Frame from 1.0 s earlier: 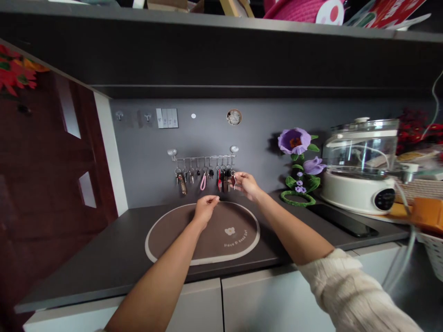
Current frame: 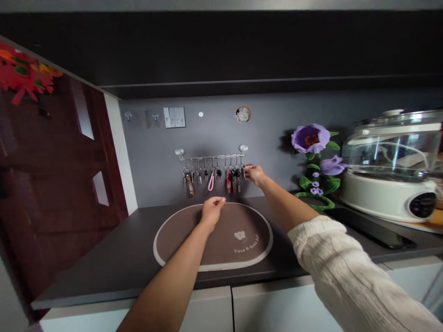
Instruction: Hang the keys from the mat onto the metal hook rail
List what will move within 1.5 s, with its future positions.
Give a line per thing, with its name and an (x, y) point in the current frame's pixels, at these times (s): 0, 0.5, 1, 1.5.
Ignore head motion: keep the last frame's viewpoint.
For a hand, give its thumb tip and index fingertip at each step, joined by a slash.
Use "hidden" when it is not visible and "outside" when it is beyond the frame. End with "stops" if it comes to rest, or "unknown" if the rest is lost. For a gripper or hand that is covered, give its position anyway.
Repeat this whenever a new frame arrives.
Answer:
left hand: (226, 198)/(226, 200) (223, 198)/(210, 185) (200, 260)/(176, 209) (211, 229)/(210, 217)
right hand: (244, 170)/(245, 170) (238, 183)/(240, 176) (233, 248)/(247, 200) (284, 219)/(279, 204)

